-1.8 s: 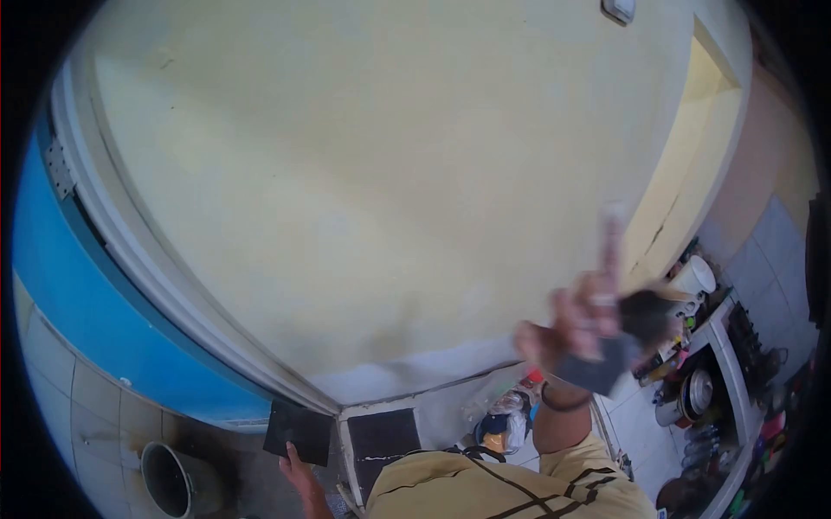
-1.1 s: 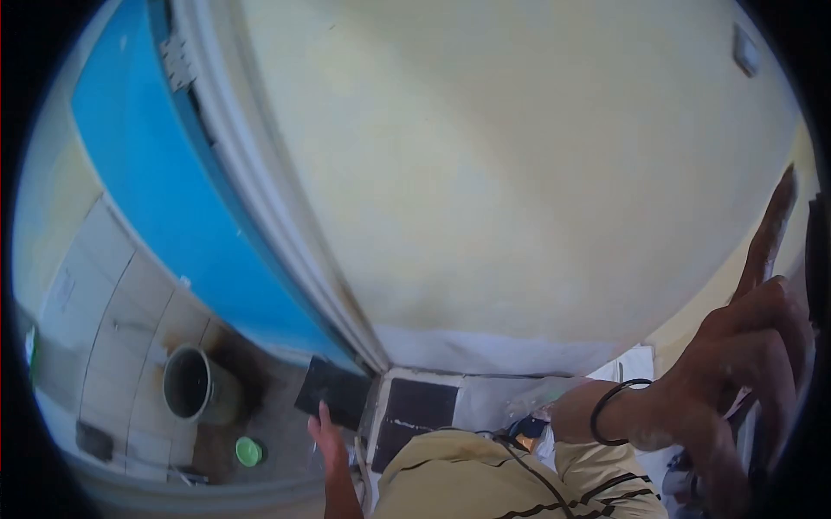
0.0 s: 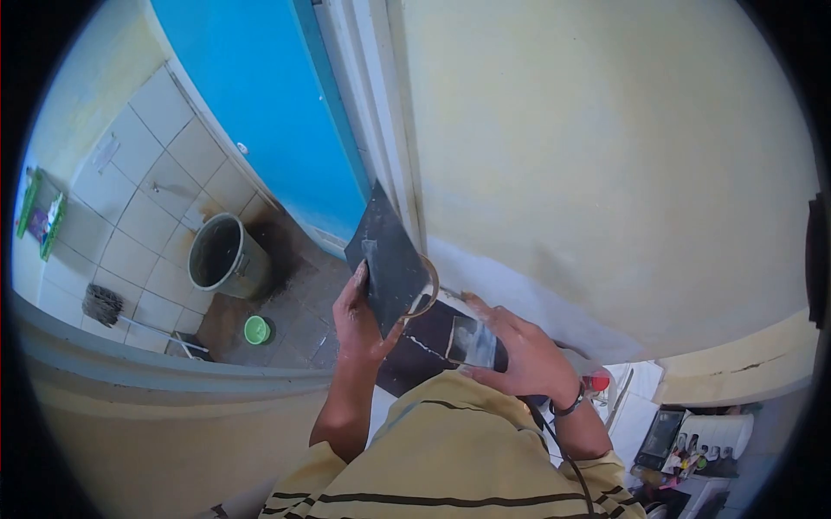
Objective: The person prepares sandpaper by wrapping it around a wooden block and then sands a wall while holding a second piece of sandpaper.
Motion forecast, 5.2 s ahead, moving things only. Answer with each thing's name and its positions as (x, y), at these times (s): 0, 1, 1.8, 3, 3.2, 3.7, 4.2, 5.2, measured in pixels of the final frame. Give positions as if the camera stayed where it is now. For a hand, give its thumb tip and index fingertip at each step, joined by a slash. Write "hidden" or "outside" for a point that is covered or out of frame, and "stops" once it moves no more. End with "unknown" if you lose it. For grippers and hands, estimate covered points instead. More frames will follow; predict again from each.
large black sandpaper sheet with tape roll: (387, 259) (344, 257) (407, 267) (407, 292) (398, 294) (431, 300) (549, 358) (642, 481)
small sandpaper-wrapped block: (473, 343) (490, 348) (487, 362) (512, 363) (508, 357) (539, 390) (580, 468) outside
left hand: (361, 266)/(384, 260) (318, 253)/(337, 252) (365, 259)/(391, 252) (379, 292)/(399, 289) (368, 295)/(388, 289) (408, 291)/(425, 287) (535, 345)/(545, 349) (646, 470)/(646, 473)
right hand: (471, 371)/(473, 297) (490, 377)/(472, 324) (489, 395)/(471, 327) (497, 372)/(536, 330) (492, 369)/(531, 325) (521, 398)/(567, 366) (566, 470)/(594, 451) outside

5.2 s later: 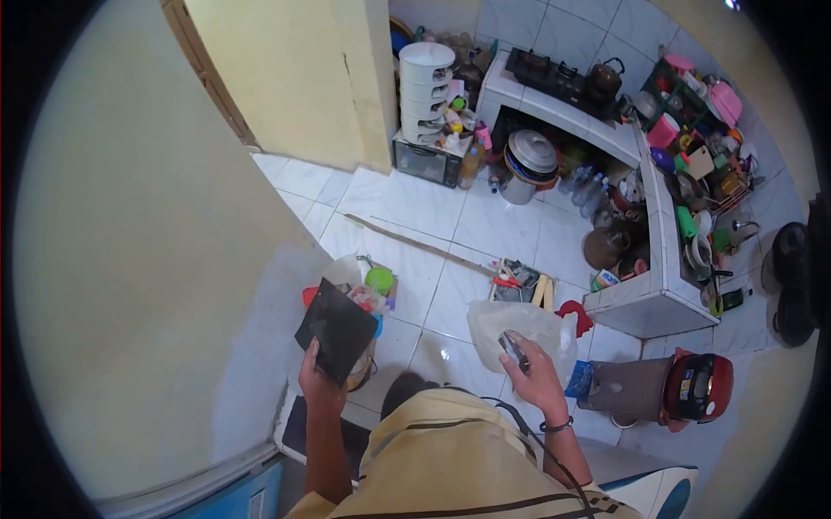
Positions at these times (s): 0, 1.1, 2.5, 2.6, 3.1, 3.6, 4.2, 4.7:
large black sandpaper sheet with tape roll: (336, 330) (315, 106) outside outside outside stops
small sandpaper-wrapped block: (514, 352) (457, 90) (369, 2) outside outside outside outside outside
left hand: (310, 340)/(325, 327) (300, 107)/(307, 111) outside outside outside outside outside outside
right hand: (504, 359)/(513, 335) (460, 80)/(454, 85) (367, 3)/outside outside outside outside (354, 0)/outside outside

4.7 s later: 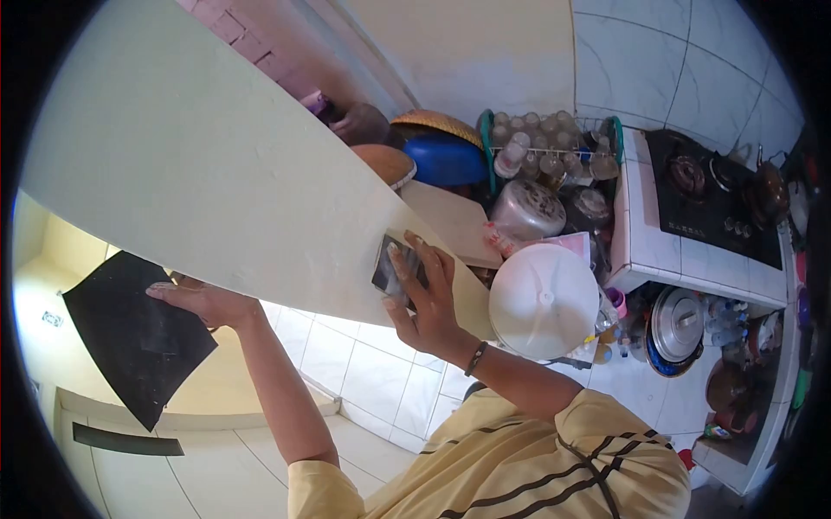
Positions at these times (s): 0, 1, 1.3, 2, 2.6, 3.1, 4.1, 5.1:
small sandpaper-wrapped block: (399, 270) (372, 243) (374, 236) (369, 249) (372, 223) (342, 241) (346, 233) (346, 253)
left hand: (158, 289)/(167, 260) (175, 273)/(152, 278) (177, 278)/(153, 279) (188, 268)/(154, 283) (183, 264)/(160, 279) (197, 253)/(159, 283) (199, 254)/(156, 287) (195, 263)/(156, 283)
right hand: (386, 296)/(391, 249) (360, 256)/(363, 211) (359, 262)/(362, 217) (354, 277)/(355, 232) (360, 251)/(363, 207) (334, 277)/(334, 229) (335, 273)/(336, 222) (339, 281)/(338, 234)

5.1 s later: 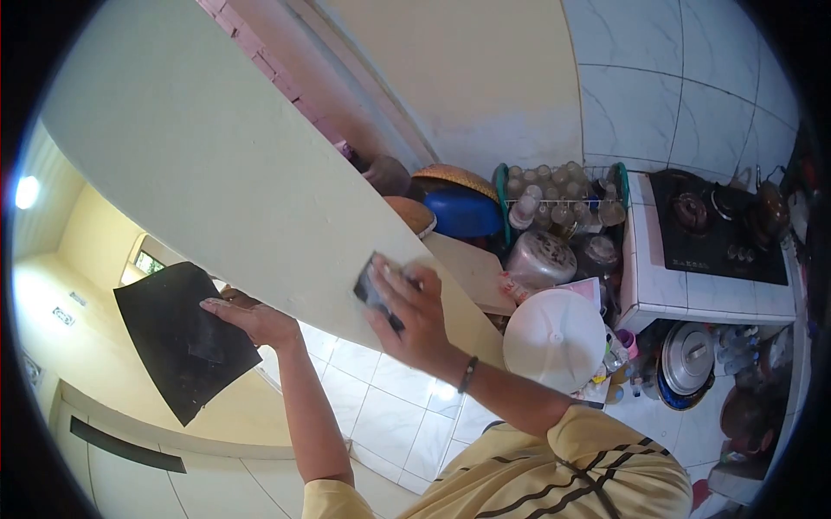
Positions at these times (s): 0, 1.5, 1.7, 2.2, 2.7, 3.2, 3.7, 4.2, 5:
small sandpaper-wrapped block: (382, 288) (350, 288) (362, 308) (350, 285) (333, 273) (327, 261) (343, 279) (332, 259) (338, 279)
left hand: (238, 286)/(197, 298) (219, 296)/(210, 287) (214, 305)/(211, 287) (225, 291)/(207, 290) (241, 280)/(204, 298) (244, 279)/(206, 297) (243, 281)/(205, 300) (243, 284)/(206, 298) (251, 278)/(208, 299)
right hand: (373, 312)/(376, 271) (343, 322)/(341, 274) (351, 338)/(350, 292) (344, 318)/(342, 272) (328, 301)/(322, 257) (318, 290)/(317, 239) (328, 309)/(327, 262) (320, 292)/(315, 245) (329, 306)/(320, 265)

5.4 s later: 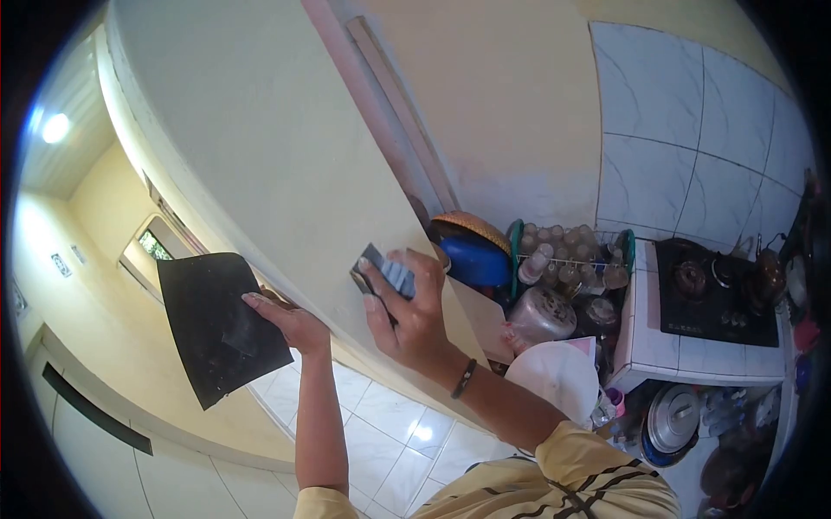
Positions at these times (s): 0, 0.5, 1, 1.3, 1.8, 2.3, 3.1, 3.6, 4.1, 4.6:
small sandpaper-wrapped block: (382, 279) (387, 294) (389, 286) (387, 287) (383, 281) (404, 273) (403, 248) (398, 246) (408, 243) (407, 243)
right hand: (369, 304)/(369, 263) (373, 317)/(374, 279) (372, 310)/(376, 271) (373, 312)/(375, 275) (363, 314)/(371, 263) (387, 296)/(389, 259) (390, 270)/(390, 252) (367, 270)/(385, 230) (386, 257)/(390, 235) (381, 256)/(393, 229)

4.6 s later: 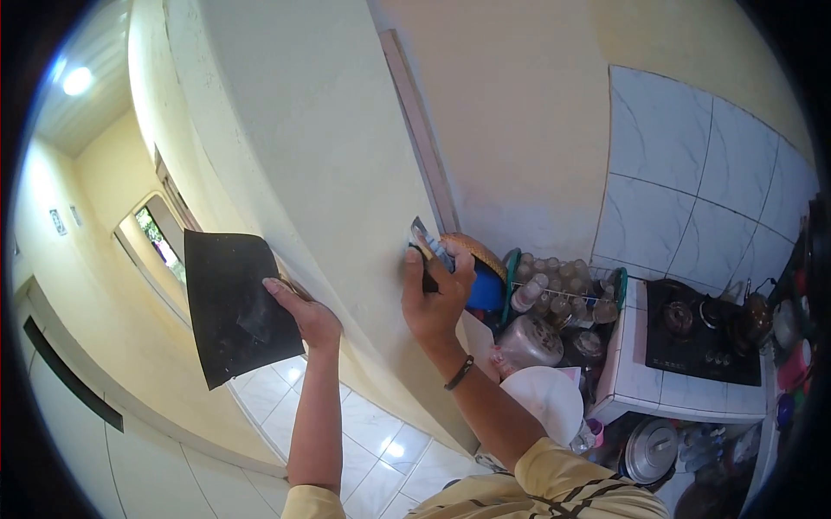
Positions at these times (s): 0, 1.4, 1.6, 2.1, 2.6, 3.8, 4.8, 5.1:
small sandpaper-wrapped block: (428, 252) (454, 265) (452, 262) (434, 248) (425, 250) (419, 240) (422, 260) (423, 259)
left hand: (284, 279)/(254, 277) (272, 281)/(268, 268) (274, 281)/(269, 270) (274, 281)/(268, 269) (270, 283)/(266, 266) (270, 282)/(269, 265) (268, 282)/(276, 264) (262, 285)/(271, 262)
right hand: (402, 261)/(418, 238) (462, 251)/(445, 250) (460, 249)/(449, 263) (422, 259)/(422, 233) (411, 262)/(411, 238) (408, 251)/(404, 224) (413, 273)/(408, 247) (416, 275)/(410, 250)

